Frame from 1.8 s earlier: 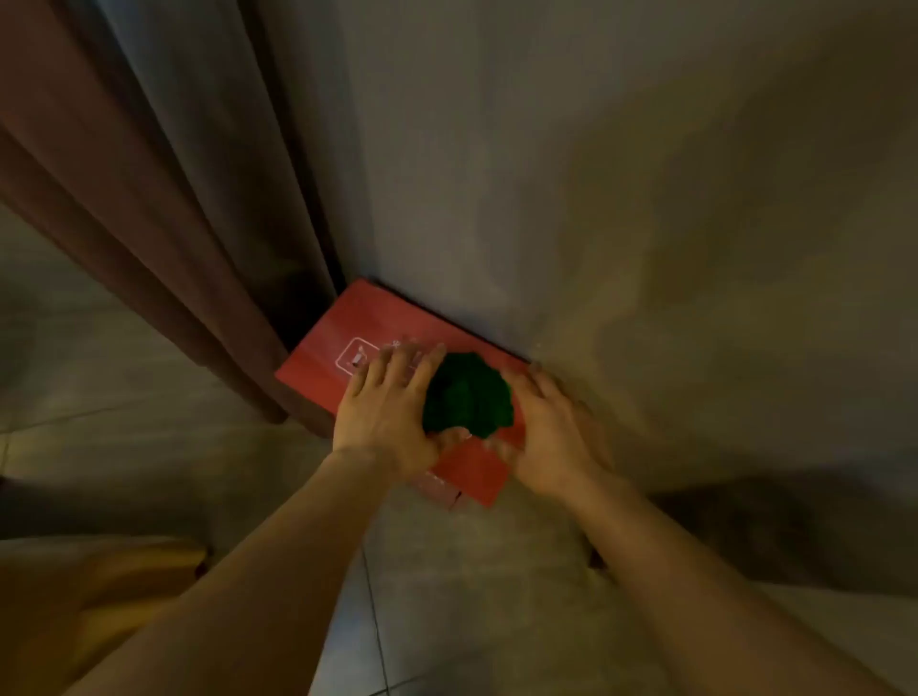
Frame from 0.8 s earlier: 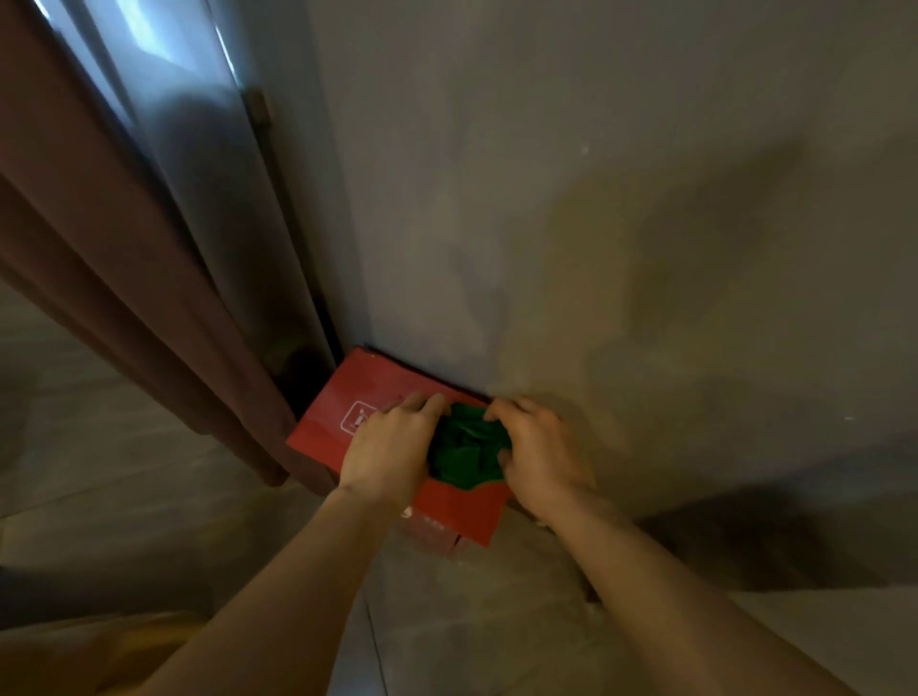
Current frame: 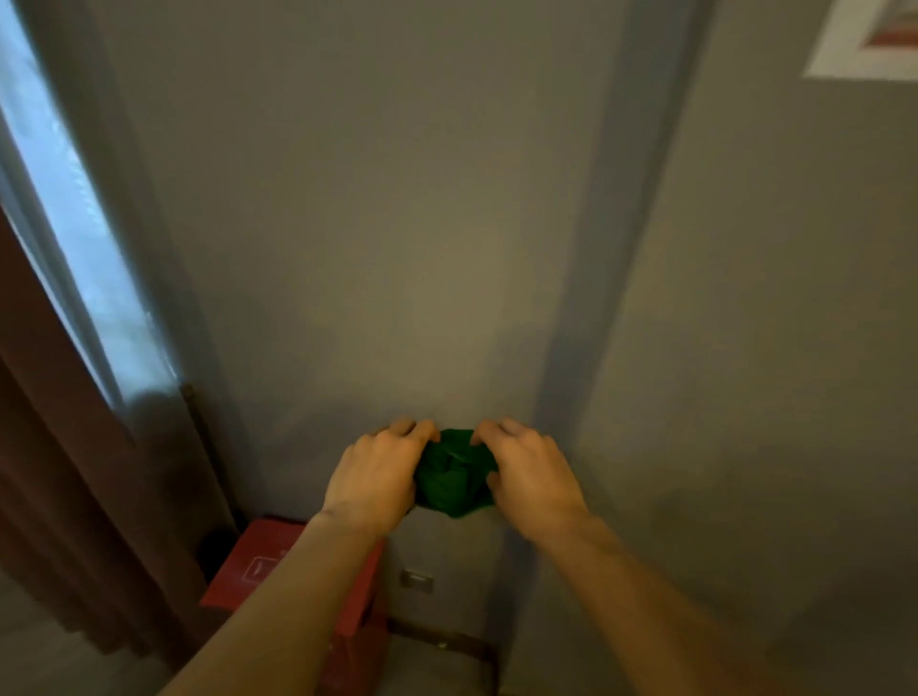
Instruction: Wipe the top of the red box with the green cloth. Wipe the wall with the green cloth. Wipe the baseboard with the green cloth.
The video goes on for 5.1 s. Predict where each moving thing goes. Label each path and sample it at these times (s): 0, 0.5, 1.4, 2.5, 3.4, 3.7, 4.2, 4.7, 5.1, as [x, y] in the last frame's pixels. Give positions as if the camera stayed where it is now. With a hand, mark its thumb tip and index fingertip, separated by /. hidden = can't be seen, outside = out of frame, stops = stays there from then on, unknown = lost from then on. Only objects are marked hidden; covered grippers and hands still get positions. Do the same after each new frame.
green cloth: [455, 472] [792, 577] [782, 632] outside outside outside outside outside outside
left hand: [408, 475]/[432, 438] [705, 530]/[741, 501] [706, 588]/[735, 560] outside/[693, 662] outside outside outside outside outside
right hand: [501, 471]/[476, 441] [885, 583]/[835, 527] [861, 642]/[818, 585] outside/[735, 683] outside outside outside outside outside

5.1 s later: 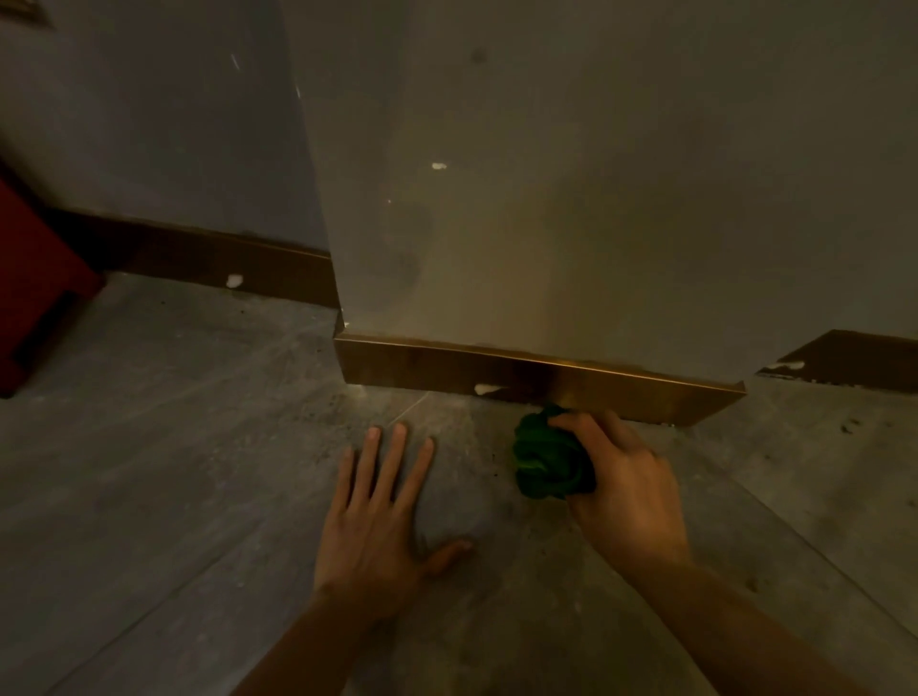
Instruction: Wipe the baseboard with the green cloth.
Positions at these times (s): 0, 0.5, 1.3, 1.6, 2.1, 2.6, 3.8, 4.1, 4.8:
green cloth: [551, 455] [464, 416] [453, 405] [467, 404] [557, 420] [737, 444] [664, 487] [823, 502] outside
left hand: [473, 542]/[430, 440] [472, 541]/[423, 444] [467, 545]/[424, 449] [469, 542]/[427, 445] [469, 544]/[427, 443] [468, 543]/[425, 446] [660, 513]/[682, 437] [813, 478]/[848, 424] outside
right hand: [561, 484]/[553, 421] [497, 445]/[467, 396] [454, 452]/[438, 380] [487, 427]/[450, 397] [588, 441]/[567, 416] [703, 473]/[673, 441] [639, 526]/[689, 412] [810, 532]/[823, 415] outside

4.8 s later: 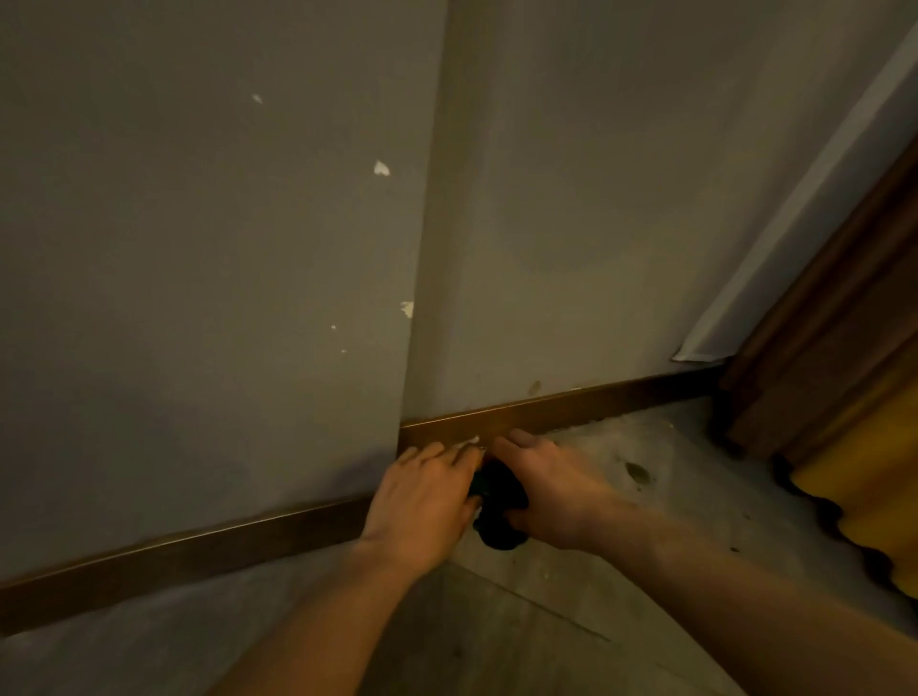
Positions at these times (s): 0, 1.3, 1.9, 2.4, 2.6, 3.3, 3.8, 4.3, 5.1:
green cloth: [498, 502] [510, 467] [507, 446] [456, 452] [457, 458] [512, 442] [573, 444] [596, 442] [538, 473]
left hand: [486, 489]/[487, 444] [504, 450]/[498, 439] [505, 527]/[445, 483] [502, 533]/[440, 493] [502, 532]/[439, 490] [503, 536]/[442, 486] [503, 535]/[443, 486] [512, 521]/[446, 471] [510, 480]/[515, 437]
right hand: [501, 509]/[484, 461] [503, 472]/[499, 442] [520, 460]/[500, 427] [459, 474]/[442, 467] [474, 488]/[444, 456] [524, 454]/[502, 444] [584, 443]/[561, 422] [582, 421]/[589, 412] [521, 450]/[521, 427]

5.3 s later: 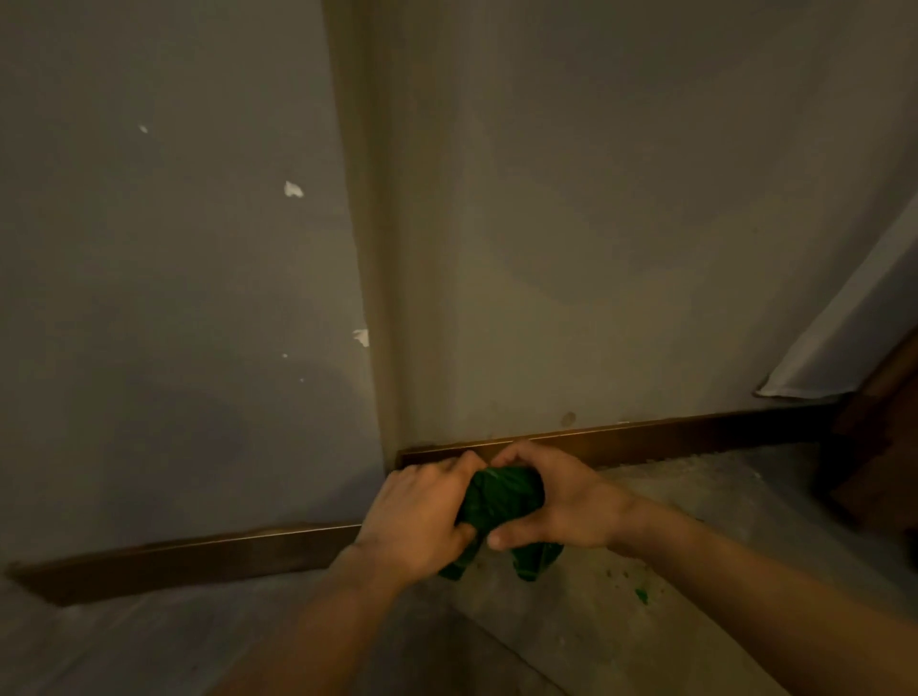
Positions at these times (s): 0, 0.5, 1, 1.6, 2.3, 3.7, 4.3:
green cloth: [501, 514] [363, 478] [101, 507] outside outside outside outside
left hand: [477, 521]/[484, 474] [338, 481]/[345, 429] [74, 512]/[94, 449] outside outside outside outside
right hand: [488, 546]/[491, 477] [367, 508]/[369, 445] [102, 545]/[88, 465] outside outside outside outside

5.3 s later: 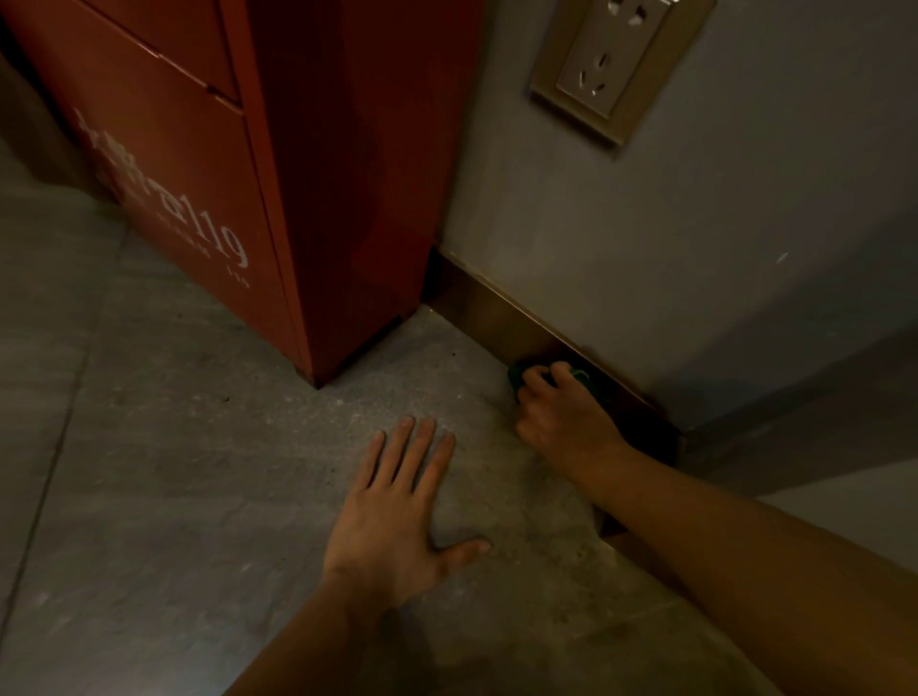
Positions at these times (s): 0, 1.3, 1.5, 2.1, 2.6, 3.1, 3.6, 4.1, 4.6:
green cloth: [542, 379] [512, 483] [546, 516] [760, 663] outside hidden hidden hidden hidden
left hand: [487, 540]/[448, 432] [541, 545]/[502, 413] [544, 544]/[549, 475] [727, 646]/[763, 589] outside unknown
right hand: [546, 421]/[550, 413] [509, 500]/[519, 435] [536, 539]/[557, 476] outside/[784, 602] outside unknown

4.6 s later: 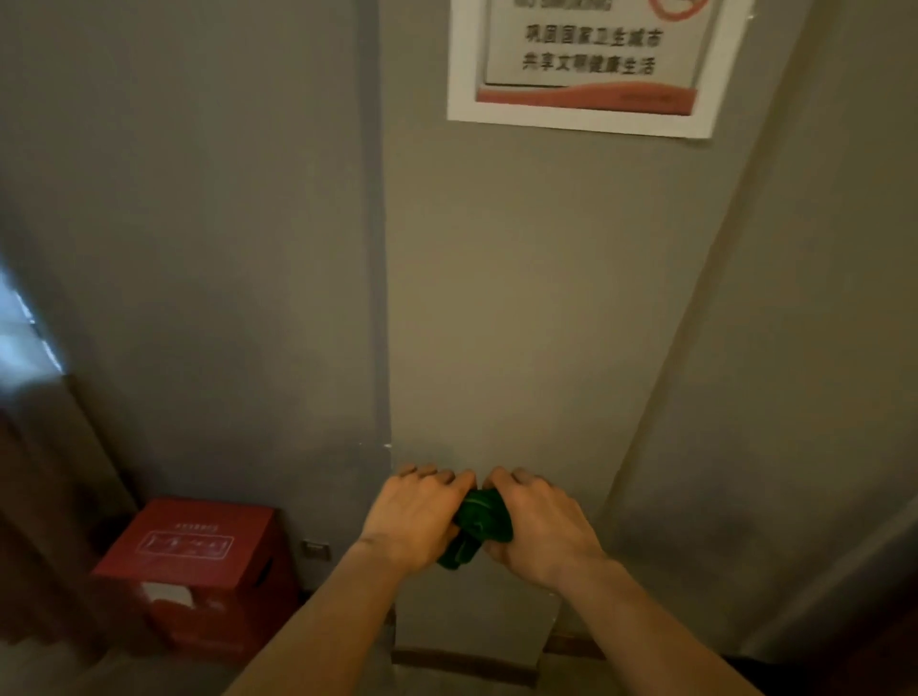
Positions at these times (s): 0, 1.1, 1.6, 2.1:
green cloth: [479, 521] [184, 494] [203, 528] [210, 531]
left hand: [454, 518]/[464, 487] [174, 500]/[178, 475] [195, 534]/[194, 507] [203, 556]/[193, 519]
right hand: [485, 537]/[487, 493] [193, 503]/[184, 476] [202, 537]/[202, 506] [213, 549]/[213, 510]

